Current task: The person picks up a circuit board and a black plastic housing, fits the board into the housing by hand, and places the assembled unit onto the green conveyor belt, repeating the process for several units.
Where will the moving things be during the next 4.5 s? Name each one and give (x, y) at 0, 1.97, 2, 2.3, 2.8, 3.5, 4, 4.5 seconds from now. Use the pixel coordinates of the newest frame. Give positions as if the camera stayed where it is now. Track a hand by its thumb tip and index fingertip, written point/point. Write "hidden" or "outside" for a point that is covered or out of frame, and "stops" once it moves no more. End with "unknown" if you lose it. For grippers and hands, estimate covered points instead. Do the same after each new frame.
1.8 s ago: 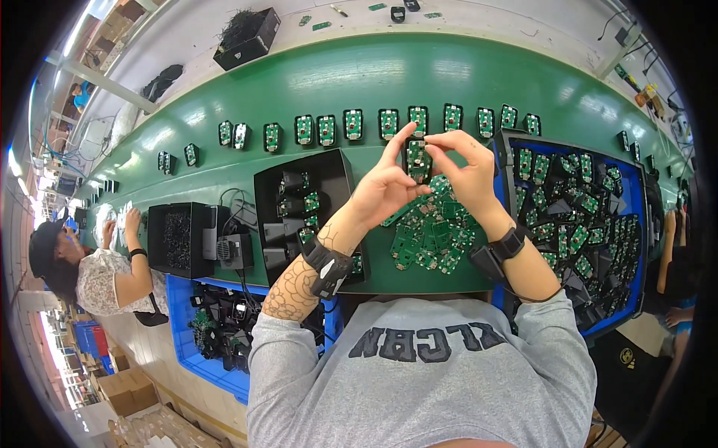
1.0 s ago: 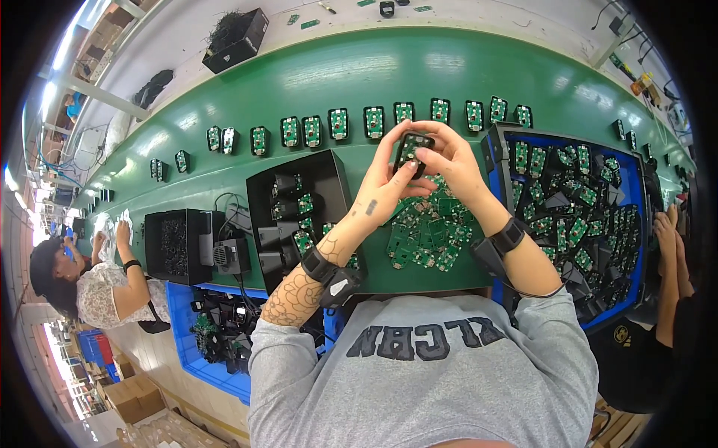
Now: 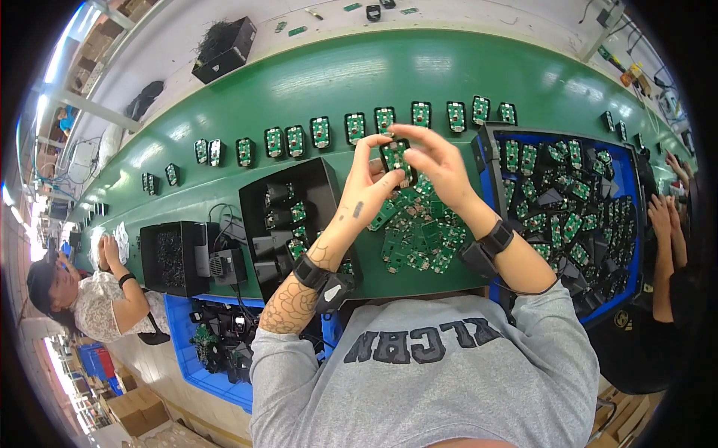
black housing with green circuit board: (396, 161) (391, 168) (391, 169) (390, 169) (390, 170) (360, 179) (374, 159) (385, 152)
left hand: (400, 174)/(389, 140) (398, 176)/(389, 152) (399, 177)/(390, 153) (399, 178)/(391, 154) (398, 180)/(390, 156) (350, 168)/(354, 162) (376, 166)/(371, 147) (389, 162)/(379, 142)
right hand: (410, 158)/(399, 131) (407, 175)/(412, 177) (409, 176)/(413, 178) (408, 179)/(409, 181) (406, 179)/(405, 176) (386, 196)/(379, 186) (389, 167)/(394, 163) (401, 167)/(398, 158)

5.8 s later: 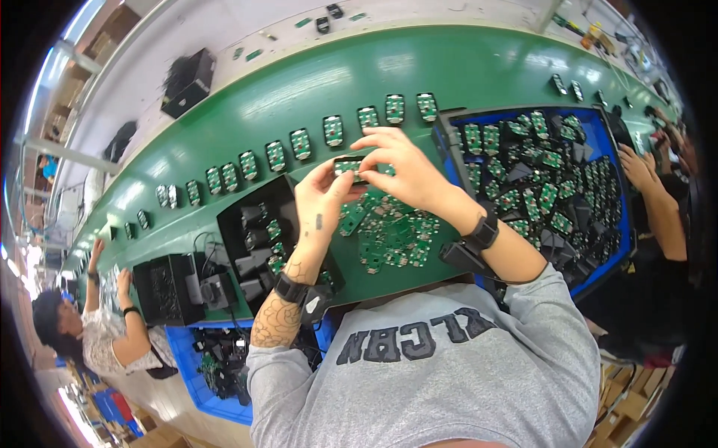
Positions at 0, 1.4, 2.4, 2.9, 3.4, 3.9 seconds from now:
black housing with green circuit board: (351, 169) (471, 90) stops
left hand: (350, 173)/(348, 158) (385, 202)/(382, 174) (381, 205)/(381, 180) stops
right hand: (367, 178)/(367, 172) (496, 88)/(513, 101) (471, 89)/(488, 78) (526, 99)/(543, 102) (531, 117)/(546, 119) (482, 92)/(493, 88)

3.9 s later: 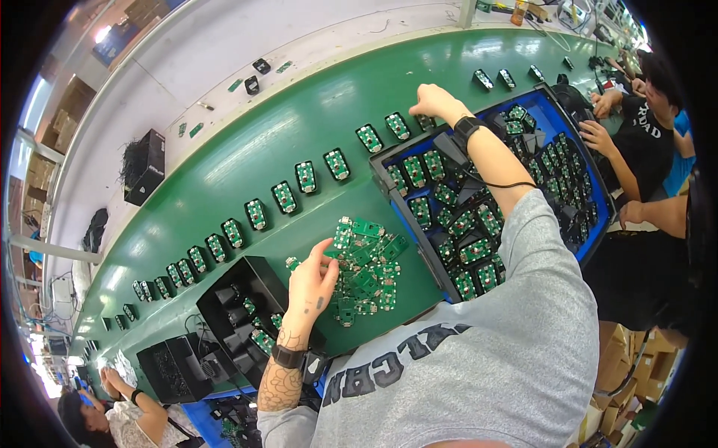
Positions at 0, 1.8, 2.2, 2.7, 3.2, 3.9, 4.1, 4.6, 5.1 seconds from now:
black housing with green circuit board: hidden (475, 136) (477, 138) (481, 126) (456, 108) (440, 114) stops
left hand: (334, 264)/(329, 242) (341, 263)/(337, 242) (341, 263)/(339, 243) (343, 263)/(341, 242) (347, 261)/(344, 241) (348, 260)/(345, 243) (347, 260)/(345, 243) (348, 260)/(346, 240) (352, 257)/(350, 239)
right hand: (411, 113)/(422, 104) (457, 82)/(458, 79) (477, 143)/(477, 128) (487, 131)/(479, 114) (456, 109)/(440, 98) (513, 126)/(516, 117) (513, 135)/(512, 123) (522, 118)/(520, 116) (509, 128)/(514, 122)

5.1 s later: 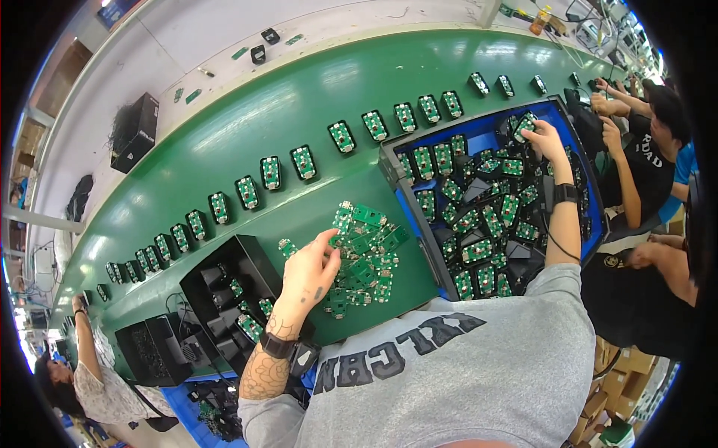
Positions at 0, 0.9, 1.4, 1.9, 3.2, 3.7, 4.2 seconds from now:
black housing with green circuit board: (524, 128) (449, 111) stops
black housing with green circuit board: (478, 84) (473, 81) (445, 54) (273, 224) (286, 215) (288, 213) (284, 209)
left hand: (335, 255)/(334, 233) (335, 256)/(332, 235) (343, 240)/(339, 220) (274, 210)/(270, 187) (298, 214)/(286, 195) (305, 215)/(291, 195) (294, 208)/(285, 192)
right hand: (523, 130)/(529, 124) (472, 81)/(471, 73) (461, 59)/(461, 40) (293, 233)/(265, 201) (307, 208)/(312, 205) (309, 210)/(314, 207) (307, 200)/(299, 192)

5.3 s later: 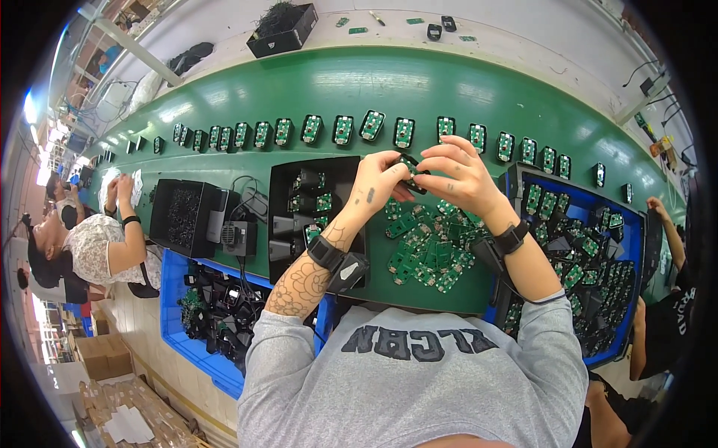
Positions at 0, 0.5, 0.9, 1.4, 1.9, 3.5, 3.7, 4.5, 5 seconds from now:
black housing with green circuit board: (409, 174) (410, 158) (411, 157) (416, 159) (419, 168) (562, 163) stops
left hand: (404, 169)/(407, 175) (415, 170)/(409, 143) (414, 170)/(408, 144) (415, 171)/(412, 146) (412, 175)/(415, 153) (430, 202)/(431, 164) (418, 202)/(438, 171) (333, 248)/(313, 225) (259, 327)/(243, 317)
right hand: (428, 183)/(419, 180) (423, 166)/(425, 163) (423, 170)/(422, 162) (427, 170)/(425, 159) (422, 172)/(424, 151) (575, 136)/(579, 134) (581, 140)/(582, 135) (426, 202)/(419, 194) (429, 190)/(423, 184)

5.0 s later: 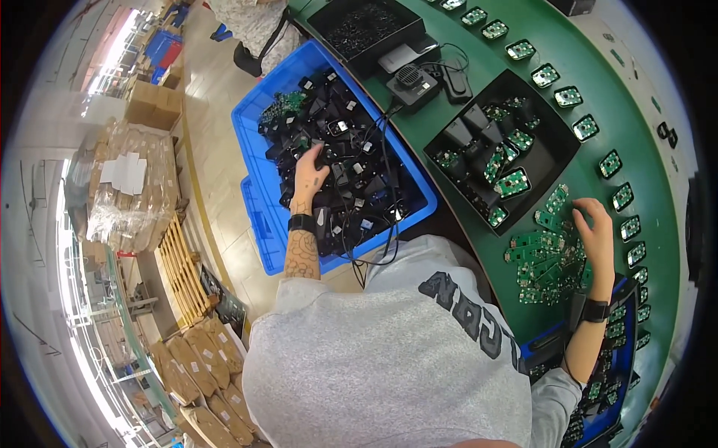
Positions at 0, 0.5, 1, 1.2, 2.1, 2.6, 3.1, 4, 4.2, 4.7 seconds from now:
black plastic housing: hidden (328, 153) (421, 92) (585, 155) (602, 188) (597, 192) (599, 185) (598, 193) (598, 199) (593, 190)
green circuit board: (556, 198) (556, 198) (559, 199) (568, 209) (616, 194) (614, 187) (611, 188) (620, 186) (613, 181) (618, 181)
left hand: (329, 165)/(323, 144) (336, 164)/(333, 155) (403, 113)/(429, 81) (569, 155)/(598, 125) (604, 183)/(611, 174) (598, 198)/(604, 167) (601, 183)/(605, 151) (601, 197)/(612, 174) (603, 204)/(614, 183) (594, 185)/(603, 172)
right hand: (580, 214)/(580, 204) (582, 217)/(584, 207) (554, 211)/(567, 184) (561, 214)/(574, 204) (624, 202)/(626, 181) (608, 202)/(613, 180) (602, 204)/(613, 184) (609, 203)/(623, 187) (606, 201)/(618, 189) (607, 192)/(616, 195)

